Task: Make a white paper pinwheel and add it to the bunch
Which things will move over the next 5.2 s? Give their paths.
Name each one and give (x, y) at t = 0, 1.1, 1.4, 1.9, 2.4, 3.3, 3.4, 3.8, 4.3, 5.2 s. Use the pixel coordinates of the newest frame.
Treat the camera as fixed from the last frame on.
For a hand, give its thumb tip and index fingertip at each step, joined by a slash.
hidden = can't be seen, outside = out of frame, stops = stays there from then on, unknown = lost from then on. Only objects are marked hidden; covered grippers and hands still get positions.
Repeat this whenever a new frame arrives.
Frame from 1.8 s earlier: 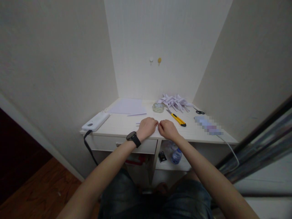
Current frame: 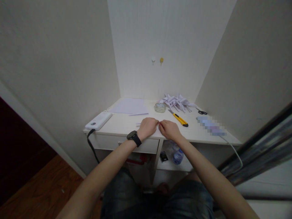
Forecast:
yellow utility knife: (179, 119) (179, 119) (179, 119) (179, 119) (179, 119) (178, 118) (179, 118) (180, 116) (179, 114) (186, 119)
left hand: (157, 124)/(157, 125) (158, 124)/(157, 126) (158, 124)/(158, 125) (157, 125)/(159, 122) (158, 125)/(160, 123) (159, 127)/(159, 124) (159, 124)/(158, 123) (154, 113)/(154, 112) (161, 116)/(160, 117) (157, 126)/(158, 126)
right hand: (160, 125)/(161, 127) (161, 125)/(162, 128) (160, 125)/(162, 127) (161, 124)/(159, 125) (161, 123)/(161, 126) (177, 118)/(183, 118) (178, 120)/(182, 120) (186, 120)/(186, 116) (189, 113)/(198, 103) (173, 121)/(174, 119)

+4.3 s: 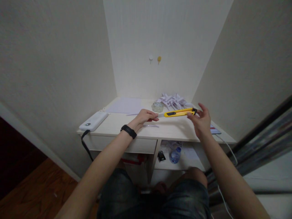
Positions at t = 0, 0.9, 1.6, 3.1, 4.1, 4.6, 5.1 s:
yellow utility knife: (177, 114) (185, 119) (183, 121) stops
left hand: (159, 116)/(158, 117) (155, 126)/(156, 126) (155, 127)/(156, 127) (154, 128)/(154, 126) stops
right hand: (187, 113)/(196, 103) (171, 121)/(173, 119) (167, 124)/(168, 122) (167, 124)/(168, 123) stops

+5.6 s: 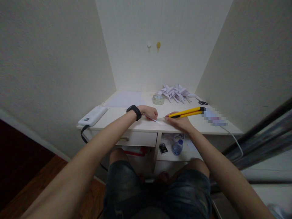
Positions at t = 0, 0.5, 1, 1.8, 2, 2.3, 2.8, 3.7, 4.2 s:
yellow utility knife: (183, 114) (182, 114) (183, 114) (183, 115) (183, 114) (183, 115) (184, 119) (187, 126) (187, 131)
left hand: (152, 120)/(153, 120) (153, 120)/(154, 121) (154, 121)/(154, 120) (156, 121)/(153, 121) (156, 121)/(154, 122) (157, 122)/(155, 122) (157, 121)/(159, 120) (159, 119)/(162, 117) (156, 121)/(160, 120)
right hand: (166, 118)/(166, 117) (166, 118)/(166, 117) (166, 119)/(166, 117) (165, 118)/(165, 118) (164, 118)/(165, 117) (164, 118)/(165, 117) (164, 119)/(164, 119) (170, 120)/(168, 119) (169, 127)/(165, 124)

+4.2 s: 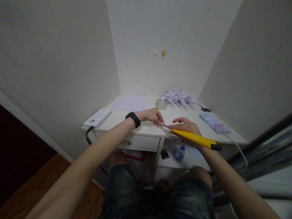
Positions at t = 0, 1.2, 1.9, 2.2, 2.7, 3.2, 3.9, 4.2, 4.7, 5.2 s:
thin rolled white paper stick: (154, 122) (153, 121) (152, 123) (152, 123) (152, 123) (152, 123) (152, 123) (152, 123) (154, 120) (160, 114)
yellow utility knife: (191, 137) (198, 128) (198, 120) (194, 117) (178, 116) (185, 114) (185, 115) (184, 114) (188, 116) (188, 116)
left hand: (159, 125)/(163, 125) (160, 124)/(164, 123) (164, 120)/(167, 116) (170, 117)/(170, 118) (160, 111)/(160, 113) (150, 102)/(149, 101) (146, 111)/(144, 108) (146, 112)/(144, 110) (148, 114)/(145, 110) (140, 101)/(139, 102)
right hand: (172, 132)/(168, 129) (174, 124)/(174, 123) (182, 116)/(187, 116) (177, 116)/(181, 115) (183, 119)/(183, 113) (186, 117)/(188, 116) (184, 116)/(188, 118) (181, 114)/(182, 113) (162, 120)/(161, 122) (167, 113)/(166, 114)

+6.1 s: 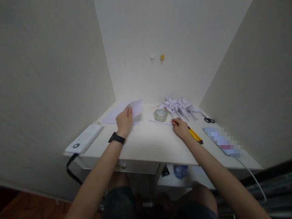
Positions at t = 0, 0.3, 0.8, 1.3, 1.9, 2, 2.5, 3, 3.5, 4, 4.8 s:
creased white paper square: (134, 111) (144, 112) (157, 130) (162, 138) (161, 143) (162, 145) (166, 148) (166, 132) (167, 137) (167, 133) (161, 146)
left hand: (131, 109)/(129, 106) (140, 113)/(141, 104) (146, 124)/(147, 129) (147, 132)/(146, 136) (145, 135)/(148, 135) (144, 139)/(148, 136) (151, 142)/(150, 137) (148, 137)/(147, 136) (154, 146)/(150, 146) (160, 140)/(157, 138) (155, 139)/(153, 133)
right hand: (174, 123)/(171, 121) (165, 120)/(161, 120) (167, 129)/(167, 128) (175, 140)/(174, 131) (181, 143)/(177, 137) (182, 147)/(177, 137) (180, 144)/(181, 138) (181, 134)/(182, 136) (180, 135)/(184, 136) (170, 132)/(171, 128) (159, 142)/(159, 132)

